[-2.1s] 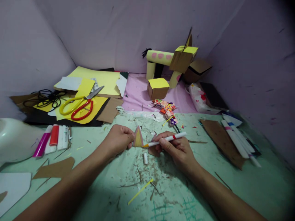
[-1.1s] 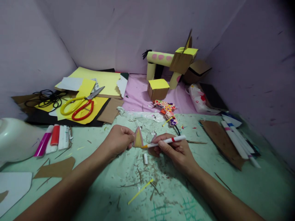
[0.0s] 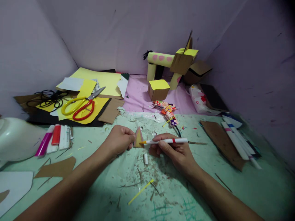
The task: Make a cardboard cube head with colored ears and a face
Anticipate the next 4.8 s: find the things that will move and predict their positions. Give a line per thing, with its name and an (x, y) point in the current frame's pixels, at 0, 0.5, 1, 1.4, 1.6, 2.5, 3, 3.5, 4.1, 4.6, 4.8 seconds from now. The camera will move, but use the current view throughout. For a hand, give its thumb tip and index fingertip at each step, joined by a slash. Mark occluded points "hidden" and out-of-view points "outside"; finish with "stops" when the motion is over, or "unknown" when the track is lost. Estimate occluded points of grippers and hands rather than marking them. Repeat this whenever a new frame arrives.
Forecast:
white marker with yellow tip and red band: (164, 141) (163, 141) (162, 145) (161, 146) (161, 146) (165, 144) (164, 145) (164, 141) (164, 136) stops
right hand: (158, 142)/(153, 142) (157, 142)/(151, 140) (155, 146)/(149, 145) (154, 147)/(149, 147) (154, 148)/(148, 146) (159, 144)/(154, 144) (157, 147)/(152, 146) (157, 141)/(152, 140) (157, 137)/(152, 133) stops

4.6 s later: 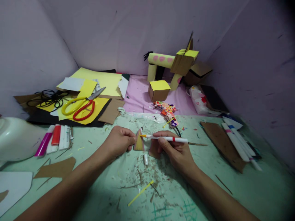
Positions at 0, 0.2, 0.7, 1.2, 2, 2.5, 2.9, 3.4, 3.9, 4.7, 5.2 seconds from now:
white marker with yellow tip and red band: (165, 139) (164, 138) (165, 140) (164, 141) (164, 141) (164, 143) (162, 145) (161, 146) (162, 145) (177, 135) (163, 140)
cardboard triangle ear, yellow with pink edges: (139, 142) (139, 143) (139, 142) (139, 142) (138, 142) (139, 142) (139, 142) (139, 142) (139, 142) (140, 137) (141, 136)
left hand: (135, 140)/(137, 144) (135, 141)/(138, 143) (135, 140)/(138, 144) (135, 141)/(138, 144) (135, 140)/(138, 144) (135, 140)/(138, 143) (135, 140)/(137, 144) (135, 140)/(138, 143) (135, 141)/(137, 144) (133, 139)/(137, 138) (131, 134)/(131, 132)
right hand: (158, 138)/(153, 136) (158, 137)/(153, 134) (159, 139)/(154, 139) (158, 140)/(153, 139) (158, 141)/(153, 140) (158, 145)/(153, 144) (156, 147)/(150, 146) (154, 147)/(149, 146) (156, 146)/(151, 146) (165, 138)/(164, 129) (158, 164)/(155, 136)

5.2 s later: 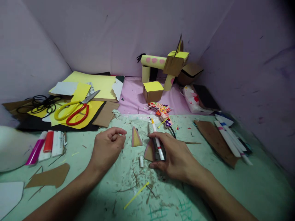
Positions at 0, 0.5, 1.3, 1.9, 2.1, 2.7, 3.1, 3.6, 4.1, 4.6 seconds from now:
white marker with yellow tip and red band: (158, 141) (162, 140) (179, 133) (171, 143) (170, 144) (170, 143) (167, 149) (167, 148) (169, 143) (170, 144)
cardboard triangle ear with pink edges: (149, 152) (149, 151) (143, 153) stops
left hand: (125, 136)/(126, 134) (143, 154)/(143, 160) (136, 157)/(138, 159) (137, 157)/(139, 159) (138, 157)/(139, 160) (138, 157)/(139, 160) (140, 156)/(140, 161) (139, 156)/(139, 161) stops
right hand: (154, 165)/(150, 137) (148, 164)/(151, 133) (178, 128)/(168, 131) (162, 140)/(158, 143) (160, 141)/(157, 143) (160, 140)/(157, 145) (157, 145)/(154, 152) (157, 144)/(154, 150) (160, 140)/(157, 144) (160, 141)/(158, 147)

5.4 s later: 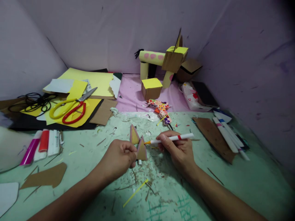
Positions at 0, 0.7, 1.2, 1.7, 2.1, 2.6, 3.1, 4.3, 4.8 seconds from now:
white marker with yellow tip and red band: (169, 139) (167, 140) (166, 142) (165, 143) (166, 143) (163, 146) (161, 150) stops
right hand: (160, 136)/(158, 142) (157, 138)/(155, 143) (157, 139)/(154, 145) (155, 141)/(153, 147) (155, 142)/(153, 148) (153, 145)/(150, 151) (151, 149)/(148, 154) stops

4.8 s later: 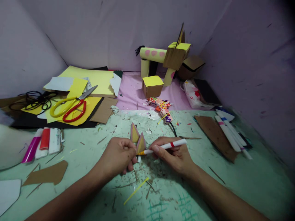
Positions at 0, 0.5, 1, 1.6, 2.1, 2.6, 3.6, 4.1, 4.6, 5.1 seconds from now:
white marker with yellow tip and red band: (162, 147) (164, 145) (165, 143) (166, 143) (168, 139) (168, 139) (166, 142) stops
right hand: (152, 146)/(149, 152) (154, 143)/(153, 149) (155, 142)/(154, 148) (156, 140)/(156, 147) (158, 137)/(157, 142) (158, 137)/(157, 143) (156, 140)/(155, 146) stops

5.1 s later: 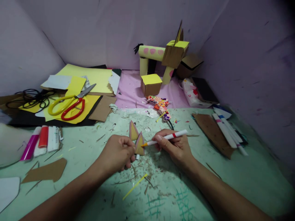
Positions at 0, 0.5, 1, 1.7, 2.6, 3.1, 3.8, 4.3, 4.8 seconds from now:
white marker with yellow tip and red band: (165, 138) (164, 138) (164, 137) (162, 142) (162, 142) (164, 139) (165, 139) (161, 144) (164, 142)
right hand: (155, 137)/(154, 144) (155, 137)/(154, 144) (155, 136)/(154, 142) (152, 141)/(151, 148) (153, 140)/(152, 147) (155, 138)/(154, 145) (155, 138)/(154, 144) (150, 144)/(148, 149) (154, 143)/(154, 149)

